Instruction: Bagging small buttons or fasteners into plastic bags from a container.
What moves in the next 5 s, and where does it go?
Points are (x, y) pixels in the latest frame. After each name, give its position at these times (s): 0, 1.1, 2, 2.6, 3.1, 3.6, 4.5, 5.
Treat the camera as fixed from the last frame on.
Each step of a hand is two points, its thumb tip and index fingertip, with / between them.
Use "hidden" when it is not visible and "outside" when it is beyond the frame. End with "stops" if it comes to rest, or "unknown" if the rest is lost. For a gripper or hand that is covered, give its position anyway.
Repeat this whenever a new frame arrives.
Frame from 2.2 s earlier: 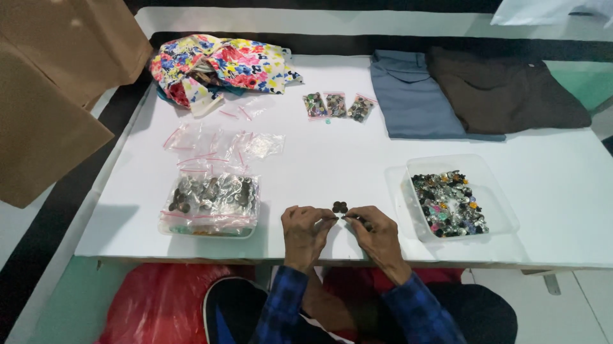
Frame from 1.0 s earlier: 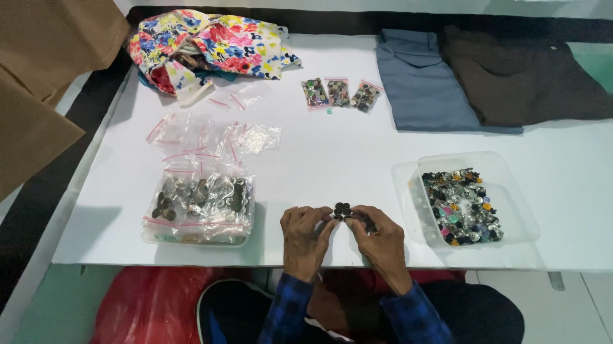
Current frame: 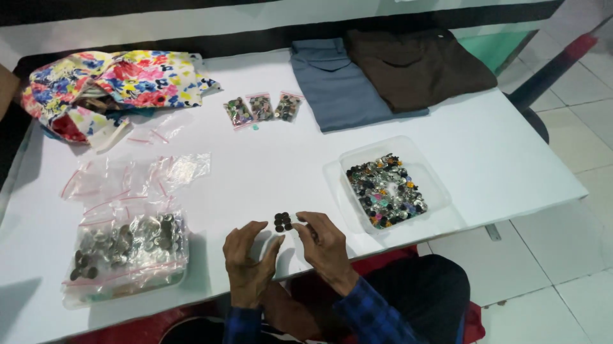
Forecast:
left hand: (281, 240)/(265, 226) (365, 188)/(372, 177) (373, 189)/(375, 171) (367, 186)/(376, 179) (370, 189)/(379, 181) (381, 191)/(383, 176) (378, 188)/(382, 185) (376, 189)/(383, 184)
right hand: (296, 226)/(298, 215) (390, 182)/(381, 175) (393, 178)/(383, 179) (394, 171)/(380, 169) (402, 180)/(401, 185) (390, 186)/(385, 181) (409, 179)/(399, 178) (394, 195)/(385, 193)

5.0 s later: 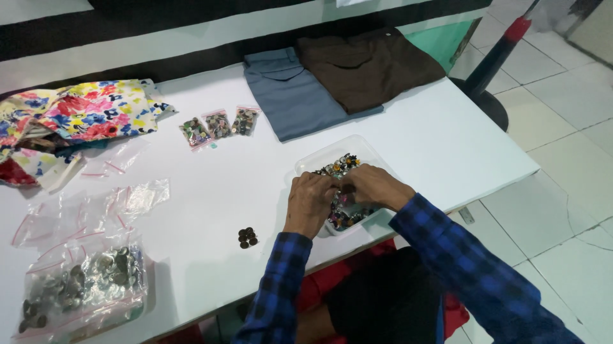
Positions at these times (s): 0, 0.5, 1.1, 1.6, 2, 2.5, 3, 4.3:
right hand: (351, 195)/(344, 193) (351, 197)/(352, 194) (347, 194)/(341, 192) (347, 183)/(341, 183) (345, 181)/(337, 179) (347, 190)/(345, 187) (345, 184)/(338, 182) (350, 188)/(348, 187)

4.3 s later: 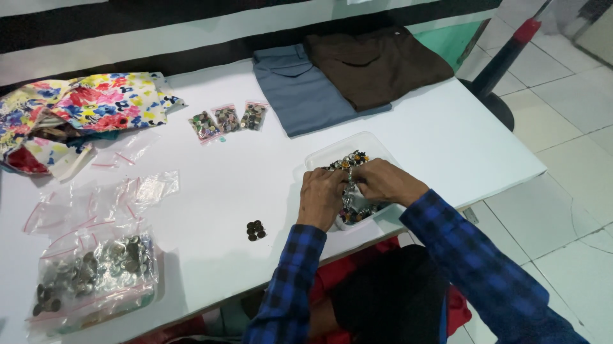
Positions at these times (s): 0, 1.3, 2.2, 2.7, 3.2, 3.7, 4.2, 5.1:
left hand: (344, 184)/(346, 181) (341, 184)/(345, 183) (341, 177)/(344, 170) (341, 172)/(343, 167) (340, 170)/(343, 164) (341, 168)/(343, 161) (342, 173)/(346, 166) (247, 249)/(242, 245)
right hand: (358, 185)/(356, 183) (357, 184)/(350, 189) (362, 195)/(350, 195) (358, 190)/(349, 188) (350, 194)/(341, 185) (357, 181)/(347, 177) (353, 176)/(346, 170) (269, 244)/(262, 239)

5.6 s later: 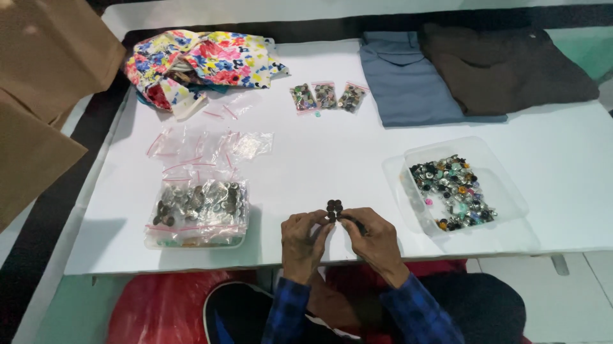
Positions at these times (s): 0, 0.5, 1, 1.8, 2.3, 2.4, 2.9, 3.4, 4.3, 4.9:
small clear zip bag: (254, 144) (254, 144) (254, 144) (262, 159) (276, 168) (277, 172) (323, 183) (332, 190) (327, 204) (324, 206)
left hand: (332, 225)/(327, 215) (320, 219)/(314, 212) (286, 202)/(280, 185) (284, 199)/(269, 177) (285, 188)/(276, 174) (284, 188)/(283, 180) (316, 192)/(307, 184) (323, 200)/(321, 199) (337, 207)/(342, 209) (338, 209)/(333, 214)
right hand: (345, 221)/(343, 214) (348, 217)/(351, 204) (271, 162)/(264, 148) (285, 158)/(278, 157) (293, 169)/(294, 167) (294, 170)/(295, 169) (331, 161)/(331, 157) (349, 165)/(351, 155) (345, 204)/(340, 189) (344, 215)/(341, 187)

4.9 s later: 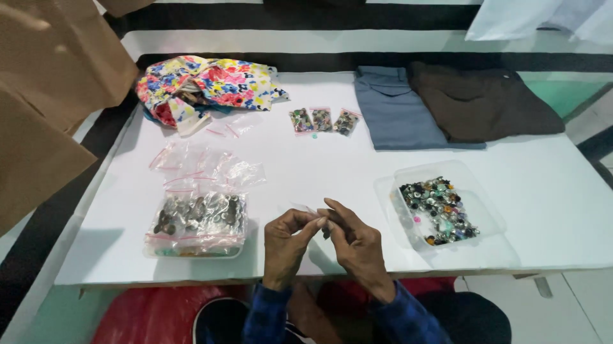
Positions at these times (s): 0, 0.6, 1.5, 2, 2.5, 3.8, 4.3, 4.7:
small clear zip bag: (311, 216) (313, 211) (322, 224) (328, 230) (323, 227) (305, 222) (308, 222) (299, 222)
dark round button: hidden hidden hidden hidden hidden (345, 226) (314, 211) hidden
dark round button: (333, 234) (333, 234) (333, 234) (333, 234) (333, 234) (342, 228) (315, 213) hidden
left hand: (324, 220)/(320, 224) (324, 222)/(324, 222) (319, 227)/(315, 218) (327, 244)/(337, 234) (314, 234)/(316, 233) (301, 226)/(298, 224) (306, 228)/(304, 223) (296, 227)/(292, 222)
right hand: (330, 226)/(327, 199) (325, 222)/(331, 201) (342, 232)/(335, 233) (345, 247)/(342, 244) (336, 234)/(322, 223) (345, 231)/(339, 224) (319, 221)/(309, 215) (337, 219)/(330, 212)

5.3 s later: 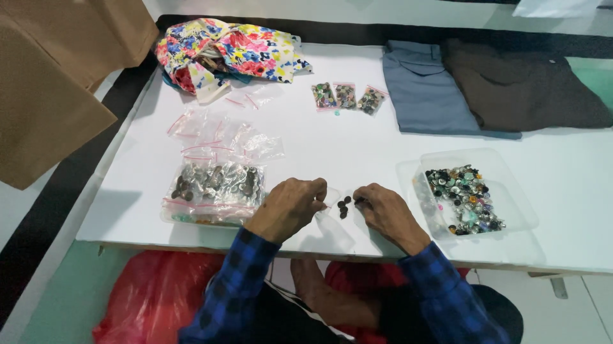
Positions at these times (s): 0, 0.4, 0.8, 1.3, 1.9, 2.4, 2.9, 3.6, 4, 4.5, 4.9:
small clear zip bag: (329, 202) (330, 202) (328, 202) (326, 199) (326, 200) (322, 198) (322, 196) (324, 190) (329, 191) (329, 188) (338, 193)
dark round button: (347, 200) (347, 200) (347, 200) (343, 202) (347, 187) hidden hidden hidden hidden hidden hidden
dark round button: (341, 204) (341, 204) (341, 204) (341, 205) (349, 187) hidden hidden hidden hidden hidden hidden
dark round button: (359, 204) (358, 189) hidden hidden hidden hidden hidden hidden hidden hidden hidden
dark round button: (344, 210) (344, 210) (344, 210) (344, 210) (344, 210) (344, 210) (339, 210) (351, 186) (331, 180) hidden hidden
dark round button: (343, 215) (343, 215) (343, 215) (343, 215) (343, 215) (343, 215) (340, 215) (353, 189) (333, 183) hidden hidden
left hand: (320, 206)/(318, 202) (326, 205)/(321, 202) (325, 207)/(320, 203) (318, 202)/(317, 197) (323, 203)/(320, 198) (319, 202)/(315, 198) (317, 200)/(313, 197) (321, 194)/(315, 192) (328, 197)/(321, 195) (328, 195)/(320, 193) (333, 200)/(323, 152)
right hand: (361, 204)/(355, 198) (354, 194)/(349, 184) (349, 190)/(338, 180) (355, 208)/(343, 199) (351, 190)/(344, 181) (344, 195)/(336, 184) (339, 216)/(338, 207) (352, 191)/(350, 184) (334, 181)/(330, 174) (330, 203)/(332, 163) (348, 194)/(341, 156)

